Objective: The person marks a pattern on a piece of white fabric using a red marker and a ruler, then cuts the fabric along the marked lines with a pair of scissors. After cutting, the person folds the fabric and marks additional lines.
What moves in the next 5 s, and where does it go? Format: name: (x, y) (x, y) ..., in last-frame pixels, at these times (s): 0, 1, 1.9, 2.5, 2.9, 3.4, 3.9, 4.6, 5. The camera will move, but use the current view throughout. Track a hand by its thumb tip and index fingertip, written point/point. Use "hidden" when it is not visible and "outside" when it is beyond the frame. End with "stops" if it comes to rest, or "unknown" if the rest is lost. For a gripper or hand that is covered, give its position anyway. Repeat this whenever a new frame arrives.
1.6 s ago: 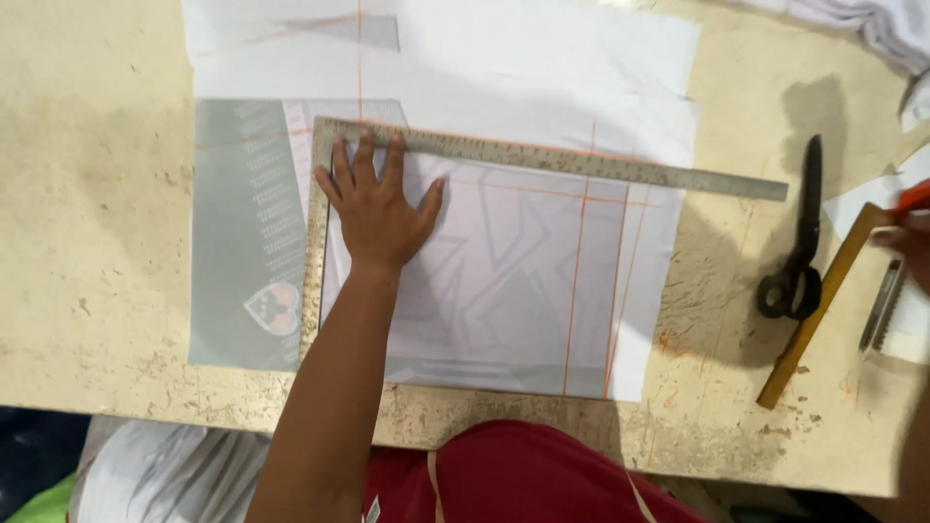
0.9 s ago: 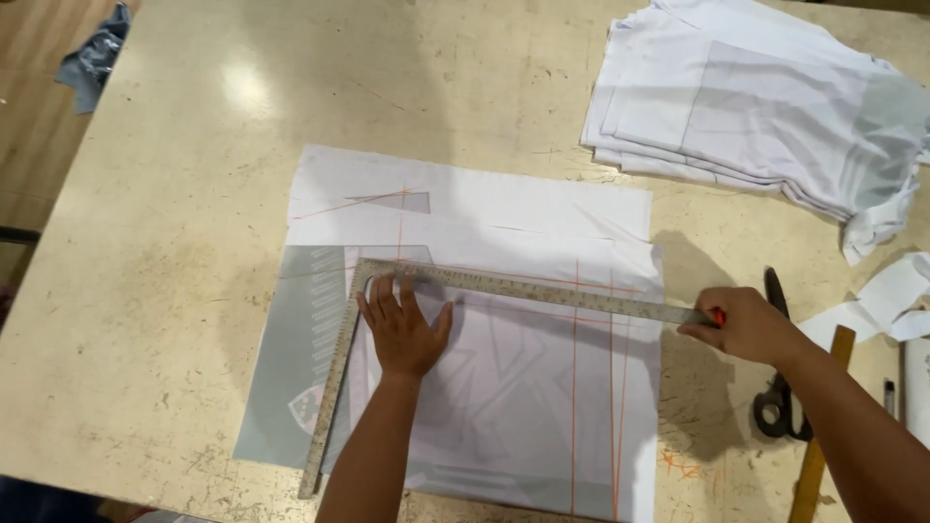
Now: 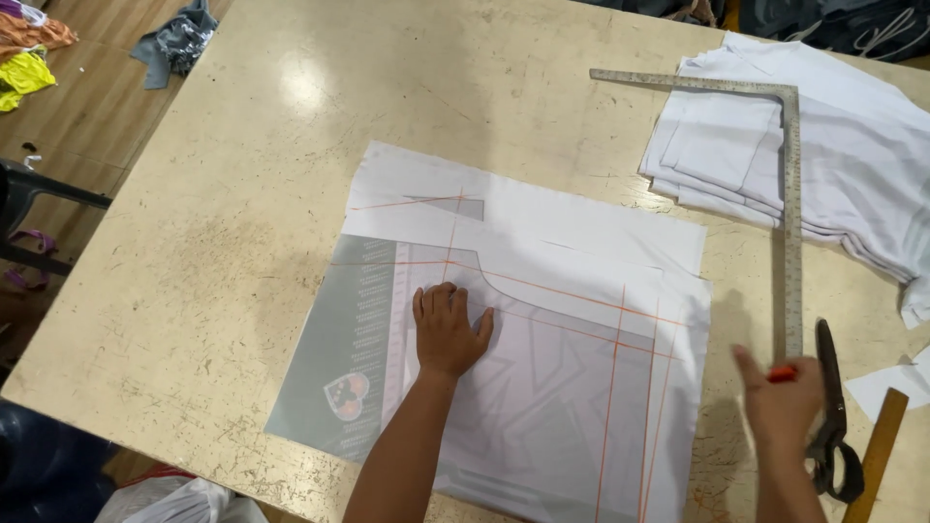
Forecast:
metal L-square ruler: (792, 182) (781, 310) stops
red tailor's chalk: (782, 373) (473, 295) (484, 225) (511, 267) (502, 266) (489, 247) (460, 187) (465, 188) (624, 265)
left hand: (489, 311)/(464, 296) (495, 311)/(449, 291) (496, 310)/(441, 286) (553, 342)/(533, 299) stops
right hand: (738, 349)/(765, 372) (480, 302)/(469, 289) (485, 225)/(498, 223) (519, 272)/(507, 260) (505, 272)/(499, 258) (494, 249)/(486, 241) (468, 192)/(468, 184) (479, 189)/(478, 181) (629, 249)/(637, 255)

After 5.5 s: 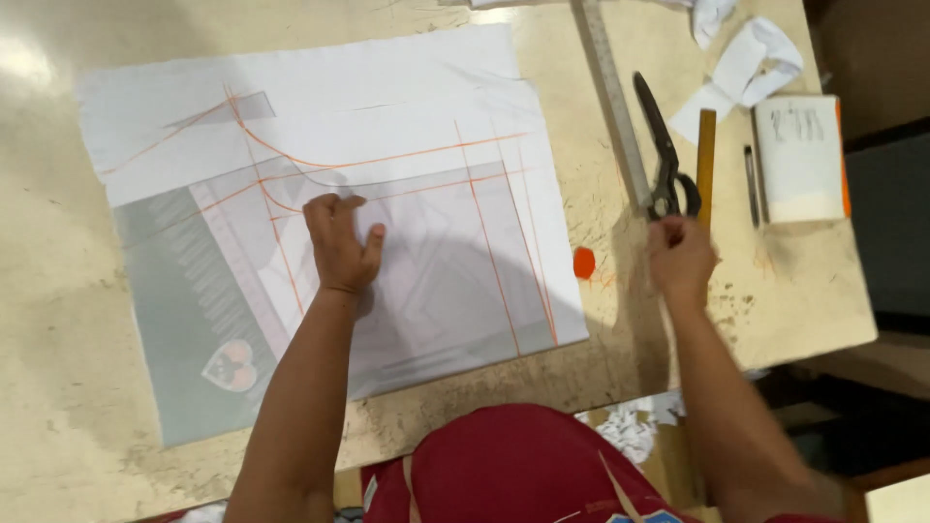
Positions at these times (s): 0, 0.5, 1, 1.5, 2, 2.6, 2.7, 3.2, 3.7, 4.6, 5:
large black scissors: (667, 157) (672, 169) (616, 373) (559, 496) (590, 446) (561, 389) (557, 387) (556, 351) (555, 343) (534, 235) (530, 209)
left hand: (383, 229)/(361, 202) (488, 349)/(481, 336) (541, 391)/(536, 338) (592, 328)/(597, 273) (531, 389)/(530, 344) (534, 388)/(535, 345) (535, 389)/(536, 346) (536, 386)/(534, 342) (533, 381)/(532, 342) stops
right hand: (648, 237)/(658, 232) (677, 213)/(684, 199) (590, 421)/(599, 412) (528, 509)/outside (573, 483)/(583, 488) (538, 431)/(557, 432) (535, 431)/(555, 434) (530, 397)/(559, 402) (530, 383)/(558, 387) (512, 279)/(537, 290) (509, 248)/(532, 264)

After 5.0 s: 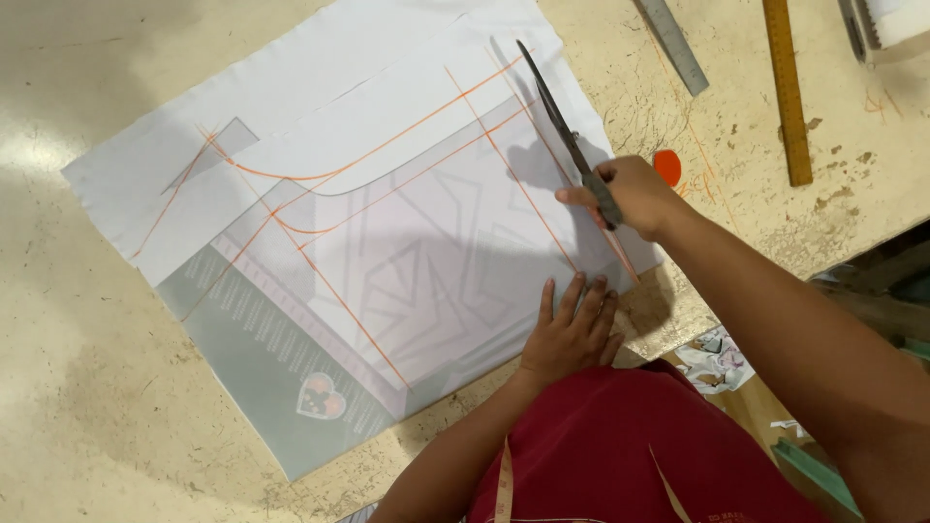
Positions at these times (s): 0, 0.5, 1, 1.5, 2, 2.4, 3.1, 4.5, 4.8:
large black scissors: (573, 145) (562, 124) (639, 65) (598, 15) (604, 23) (605, 29) (602, 29) (497, 87) (453, 111)
left hand: (623, 333)/(615, 294) (621, 333)/(615, 294) (645, 328)/(621, 294) (643, 253)/(618, 241) (638, 245)/(616, 233) (637, 243)/(616, 231) (635, 243)/(614, 231) (632, 247)/(609, 233) (626, 249)/(606, 234)
right hand: (561, 198)/(593, 207) (554, 182)/(584, 182) (665, 93)/(697, 95) (666, 20)/outside (676, 28)/outside (674, 38)/(681, 1) (665, 43)/(674, 9) (558, 105)/(564, 57) (518, 127)/(521, 80)

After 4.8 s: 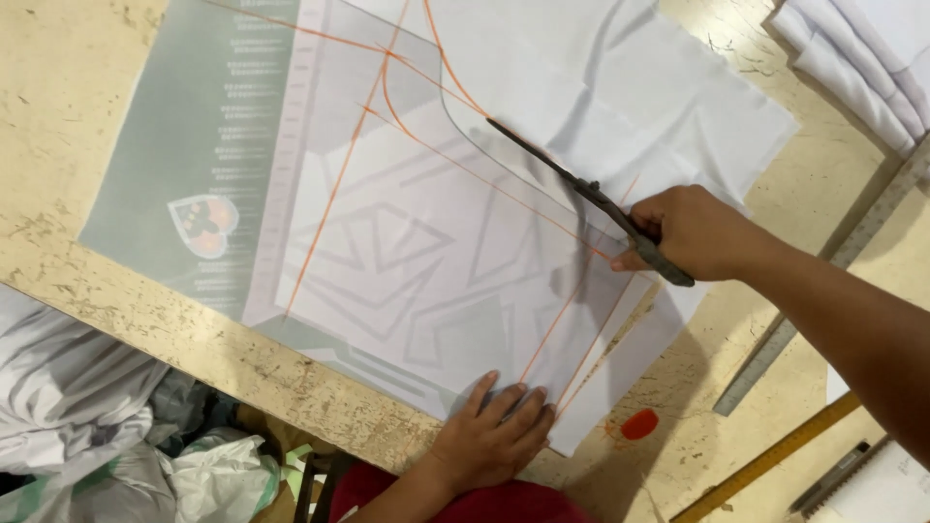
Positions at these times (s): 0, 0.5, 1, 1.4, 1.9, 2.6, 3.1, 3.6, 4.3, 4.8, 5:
large black scissors: (596, 196) (587, 202) (583, 207) (542, 177) (511, 173) (457, 142) (422, 71) (417, 65) (596, 36) outside (559, 1)
left hand: (548, 437)/(551, 410) (524, 457)/(529, 440) (321, 162)/(295, 131) (324, 130)/(300, 78) (327, 134)/(297, 77) (320, 126)/(298, 72) (317, 128)/(297, 73) (314, 124)/(293, 70) (138, 45)/outside outside outside
right hand: (612, 272)/(662, 256) (601, 290)/(638, 268) (588, 286)/(643, 264) (541, 259)/(585, 251) (494, 249)/(541, 249) (407, 203)/(453, 229) (366, 124)/(402, 164) (354, 120)/(391, 165) (608, 118)/(642, 85) (616, 49)/(631, 6) (606, 51)/(627, 16)

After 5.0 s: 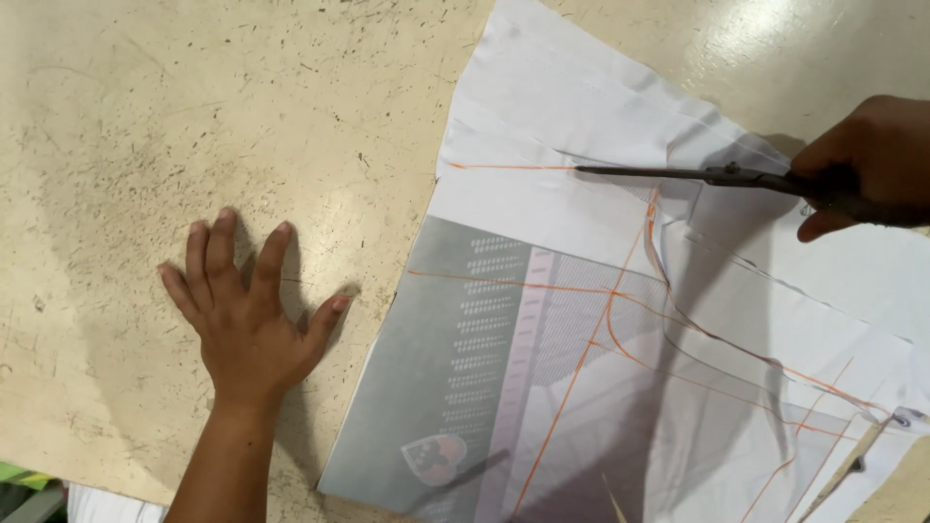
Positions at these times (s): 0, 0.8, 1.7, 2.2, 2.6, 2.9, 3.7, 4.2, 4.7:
large black scissors: (734, 176) (651, 178) outside outside outside outside outside outside outside
white fabric with gray print: (636, 368) (636, 368) (636, 368) (636, 368) (636, 368) (636, 368) (636, 368) (592, 405) (599, 368)
white fabric offcut: hidden hidden (834, 315) outside outside outside hidden hidden hidden
left hand: (350, 293)/(284, 222) (352, 295)/(273, 226) (491, 190)/(431, 140) (914, 481)/outside outside outside (478, 522)/(463, 473) outside outside
right hand: (805, 238)/(828, 205) (706, 254)/(744, 192) outside outside outside outside outside outside outside

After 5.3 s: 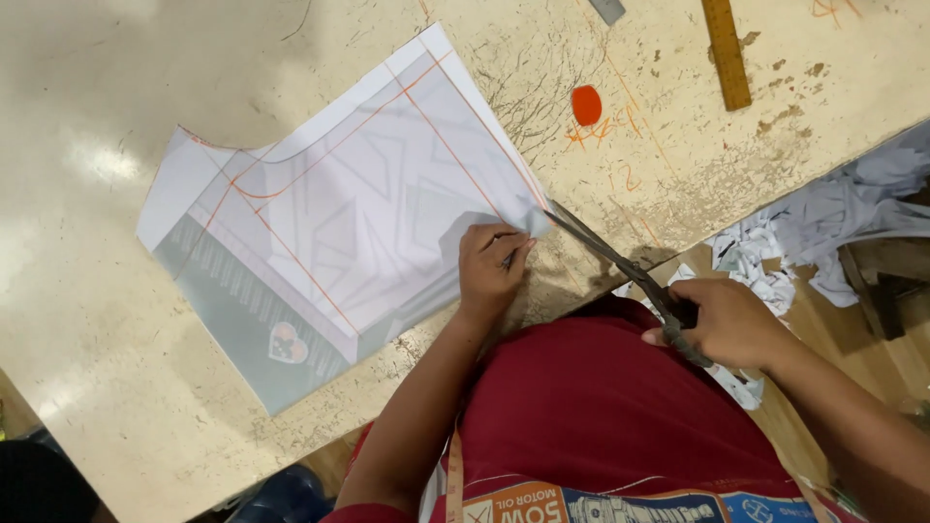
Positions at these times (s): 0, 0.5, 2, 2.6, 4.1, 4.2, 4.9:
large black scissors: (636, 275) (628, 275) (607, 272) (567, 234) (485, 132) (489, 125) (562, 39)
white fabric with gray print: (341, 218) (345, 214) (339, 209) (336, 212) (317, 218) stops
left hand: (531, 239)/(527, 239) (531, 236)/(527, 237) (539, 239)/(530, 233) (541, 255)/(531, 232) (528, 255)/(523, 237) (528, 255)/(521, 238) (516, 244)/(501, 232)
right hand: (644, 339)/(684, 328) (640, 345)/(680, 333) (605, 330)/(634, 329) (568, 289)/(599, 287) (479, 199)/(527, 194) (483, 191)/(527, 187) (602, 63)/(625, 48)

